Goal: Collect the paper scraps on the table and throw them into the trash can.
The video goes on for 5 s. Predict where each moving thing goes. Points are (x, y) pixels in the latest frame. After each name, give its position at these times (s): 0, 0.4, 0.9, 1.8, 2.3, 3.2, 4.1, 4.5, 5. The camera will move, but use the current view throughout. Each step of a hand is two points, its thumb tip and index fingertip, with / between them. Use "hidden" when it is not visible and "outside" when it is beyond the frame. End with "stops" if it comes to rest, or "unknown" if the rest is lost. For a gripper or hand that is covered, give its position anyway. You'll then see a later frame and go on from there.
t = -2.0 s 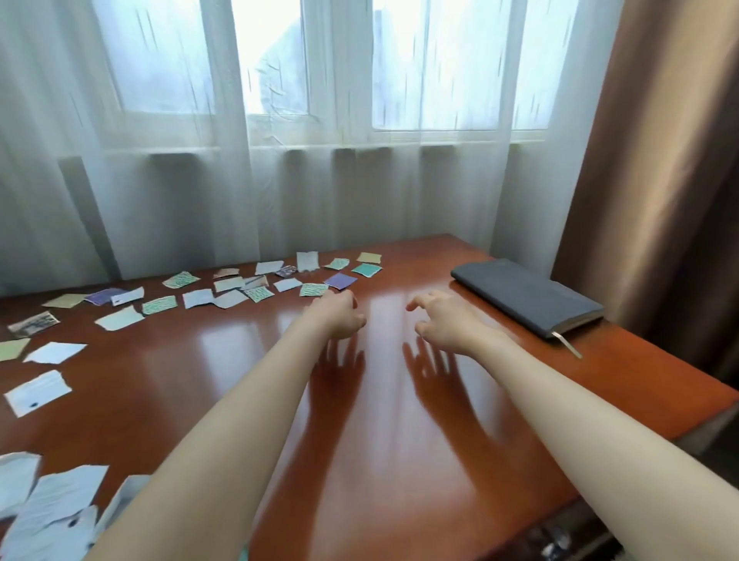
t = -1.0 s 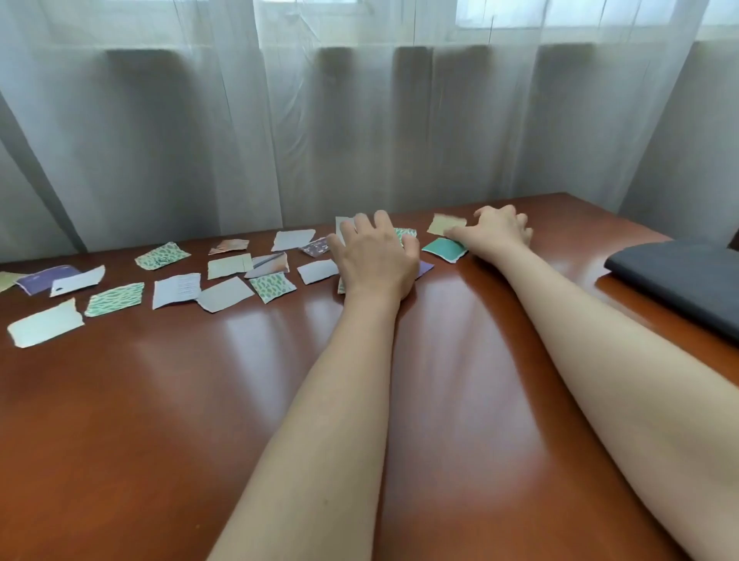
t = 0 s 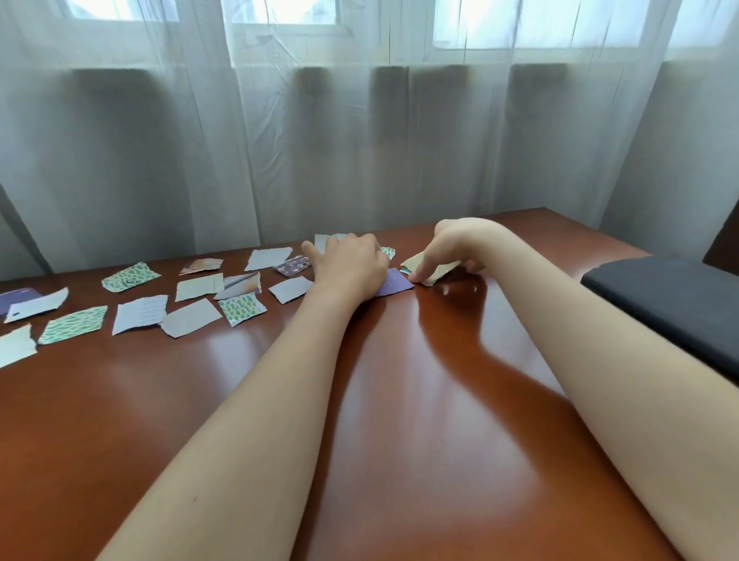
bunch of paper scraps with yellow piece: (430, 267) (423, 262) (433, 252) (416, 246) (337, 285) (346, 280) (374, 244) (348, 229) (328, 262)
bunch of green patterned and purple paper scraps: (388, 252) (388, 257) (382, 231) (362, 224) (283, 247) (298, 278) (304, 260) (261, 222) (273, 225)
left hand: (367, 246)/(370, 250) (382, 257)/(378, 248) (370, 242)/(377, 213) (354, 232)/(343, 236) (283, 255)/(265, 258) (303, 287)/(276, 282) (306, 272)/(286, 256) (260, 249)/(253, 241) (276, 235)/(252, 225)
right hand: (406, 273)/(418, 263) (416, 280)/(428, 263) (433, 261)/(435, 251) (417, 256)/(410, 247) (331, 294)/(337, 278) (343, 294)/(338, 288) (355, 246)/(359, 238) (342, 223)/(336, 225) (329, 253)/(354, 235)

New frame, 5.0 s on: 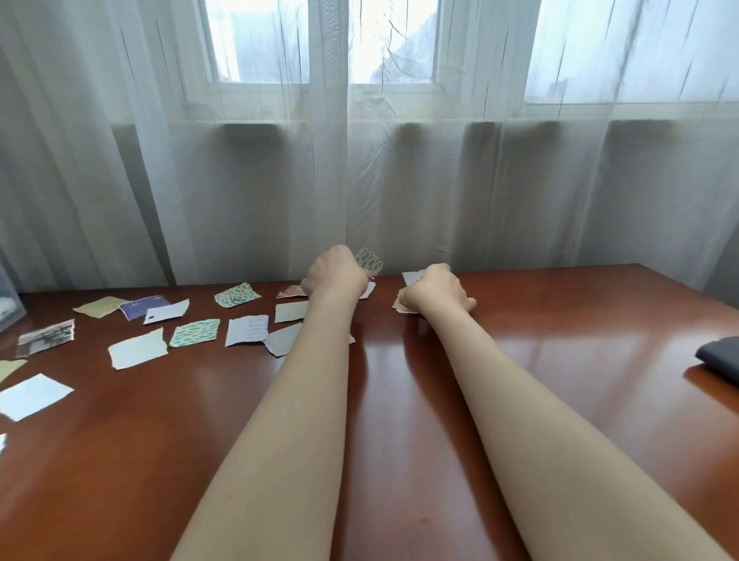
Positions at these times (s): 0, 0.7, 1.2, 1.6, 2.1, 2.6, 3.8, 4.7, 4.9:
bunch of paper scraps with yellow piece: (406, 300) (409, 297) (410, 294) (397, 280) (357, 275) (337, 331) (357, 311) (335, 328) (340, 332)
bunch of green patterned and purple paper scraps: (367, 263) (360, 282) (370, 261) (357, 236) (315, 222) (285, 286) (309, 330) (307, 300) (311, 302)
left hand: (364, 270)/(342, 259) (354, 290)/(339, 277) (372, 272)/(361, 248) (360, 234)/(339, 210) (303, 236)/(296, 215) (272, 306)/(259, 299) (303, 341)/(281, 324) (307, 319)/(295, 306) (308, 314)/(295, 301)
right hand: (409, 291)/(433, 276) (413, 288)/(427, 275) (406, 286)/(423, 276) (385, 284)/(403, 274) (337, 265)/(353, 265) (318, 346)/(336, 322) (336, 317)/(348, 299) (323, 331)/(335, 320) (319, 337)/(334, 315)

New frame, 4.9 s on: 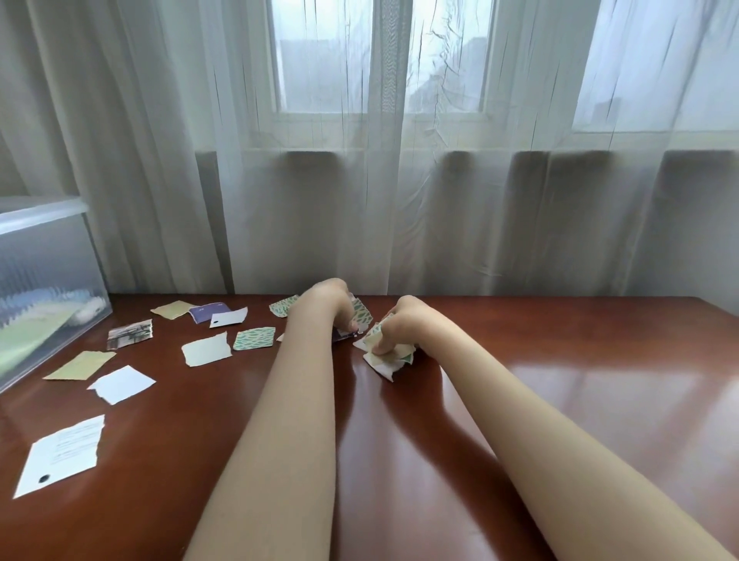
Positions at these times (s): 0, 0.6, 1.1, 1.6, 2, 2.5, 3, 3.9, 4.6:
bunch of paper scraps with yellow piece: (385, 347) (407, 330) (410, 327) (415, 324) (416, 309) (427, 298) (465, 271) outside hidden
bunch of green patterned and purple paper scraps: (358, 317) (362, 319) (366, 318) (374, 303) (395, 288) (401, 288) (437, 261) outside hidden
left hand: (356, 328)/(343, 314) (360, 337)/(353, 311) (363, 335)/(360, 313) (389, 310)/(386, 291) (396, 288)/(403, 282) (401, 270)/(390, 277) (431, 264)/(426, 245) outside unknown
right hand: (365, 350)/(379, 331) (388, 330)/(403, 312) (390, 329)/(404, 311) (399, 305)/(404, 309) (417, 301)/(404, 292) (415, 290)/(407, 287) (456, 259)/(432, 261) outside unknown

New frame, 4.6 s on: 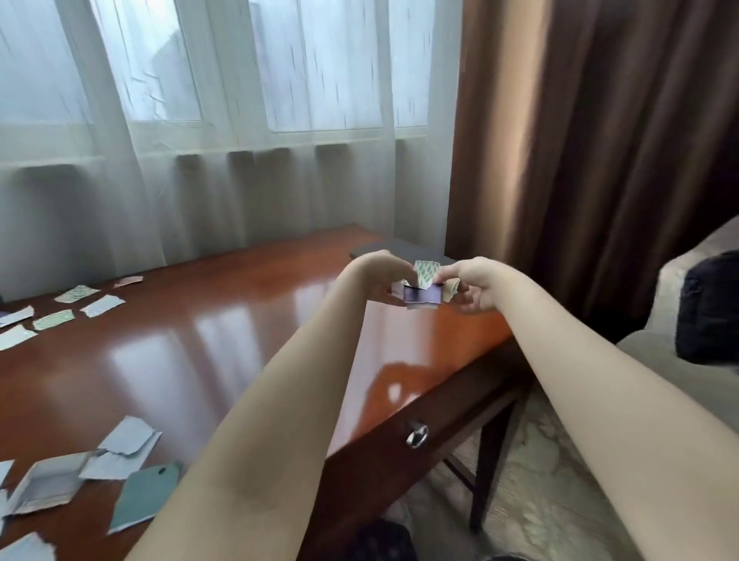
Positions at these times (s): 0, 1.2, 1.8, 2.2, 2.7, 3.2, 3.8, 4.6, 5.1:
bunch of paper scraps with yellow piece: (448, 289) (610, 526) outside hidden hidden hidden hidden hidden hidden
bunch of green patterned and purple paper scraps: (424, 287) (573, 510) outside outside outside outside hidden hidden hidden
bunch of paper scraps with teal piece: (144, 495) (144, 495) (144, 495) (144, 495) (144, 495) (144, 495) (144, 495) (150, 491) (146, 415)
left hand: (412, 286)/(416, 281) (568, 509)/(570, 499) outside/(566, 555) outside (523, 486)/(525, 471) (486, 397)/(504, 372) (318, 385)/(334, 362) (50, 484)/(104, 448) (42, 514)/(64, 463)
right hand: (435, 286)/(440, 281) (590, 512)/(594, 506) outside outside (580, 495)/(573, 491) (519, 395)/(506, 380) (374, 368)/(361, 354) (120, 529)/(144, 450) (129, 442)/(141, 421)

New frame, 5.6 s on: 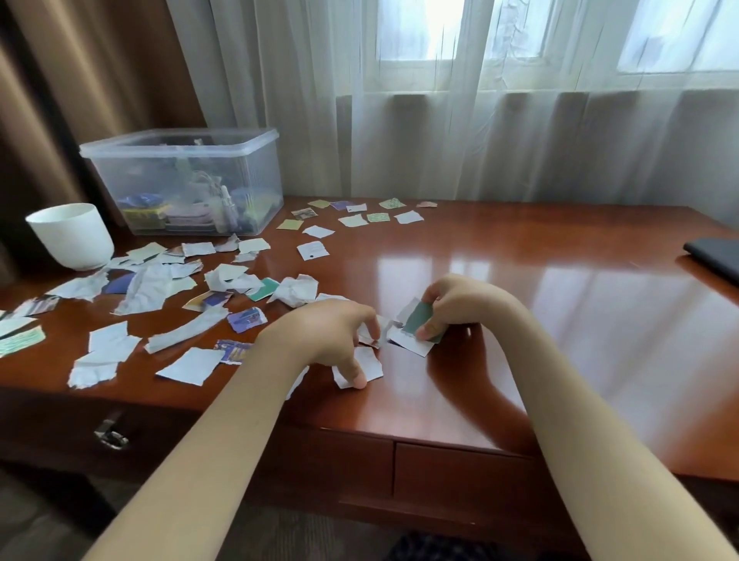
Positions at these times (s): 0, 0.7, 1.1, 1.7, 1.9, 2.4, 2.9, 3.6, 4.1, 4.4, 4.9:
bunch of paper scraps with teal piece: (418, 322) (421, 330) (418, 331) (421, 315) (427, 304) (413, 306) (397, 314) (388, 324) (340, 329) (333, 337) (332, 343)
bunch of white paper scraps: (358, 368) (360, 330) (358, 339) (366, 340) (373, 333) (321, 286) (323, 312) (333, 296) (299, 297) (281, 312) (262, 349)
left hand: (367, 381)/(382, 334) (376, 324)/(379, 311) (372, 346)/(385, 319) (377, 346)/(385, 316) (385, 339)/(386, 308) (333, 280)/(335, 267) (331, 317)/(335, 298) (340, 292)/(347, 269) (307, 291)/(320, 269) (286, 309)/(302, 286) (276, 344)/(302, 330)
right hand: (418, 336)/(421, 325) (413, 344)/(403, 309) (412, 344)/(412, 313) (419, 330)/(425, 312) (425, 317)/(422, 298) (411, 315)/(405, 301) (389, 326)/(388, 304) (380, 336)/(377, 315) (334, 344)/(325, 313) (324, 349)/(322, 318) (329, 342)/(332, 332)

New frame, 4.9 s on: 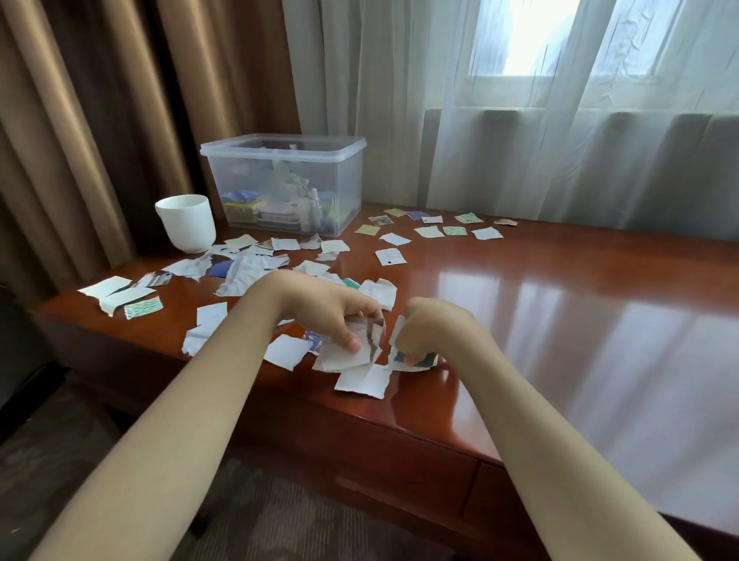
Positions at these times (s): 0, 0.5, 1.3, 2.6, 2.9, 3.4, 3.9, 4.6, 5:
bunch of paper scraps with teal piece: (410, 350) (435, 338) (426, 298) (391, 288) (379, 294) (375, 300) (379, 302) (384, 304) (404, 313)
bunch of white paper scraps: (348, 346) (347, 370) (361, 361) (282, 348) (284, 346) (285, 345) (309, 343) (320, 337) (377, 297)
left hand: (362, 343)/(386, 333) (364, 371)/(389, 347) (381, 356)/(384, 335) (295, 351)/(302, 317) (298, 355)/(305, 317) (300, 351)/(308, 317) (325, 352)/(330, 324) (335, 346)/(334, 308) (388, 297)/(388, 285)
right hand: (409, 349)/(414, 340) (429, 353)/(432, 336) (413, 305)/(415, 285) (377, 292)/(388, 269) (366, 298)/(373, 272) (361, 305)/(365, 278) (364, 305)/(370, 278) (372, 307)/(377, 281) (396, 299)/(387, 285)

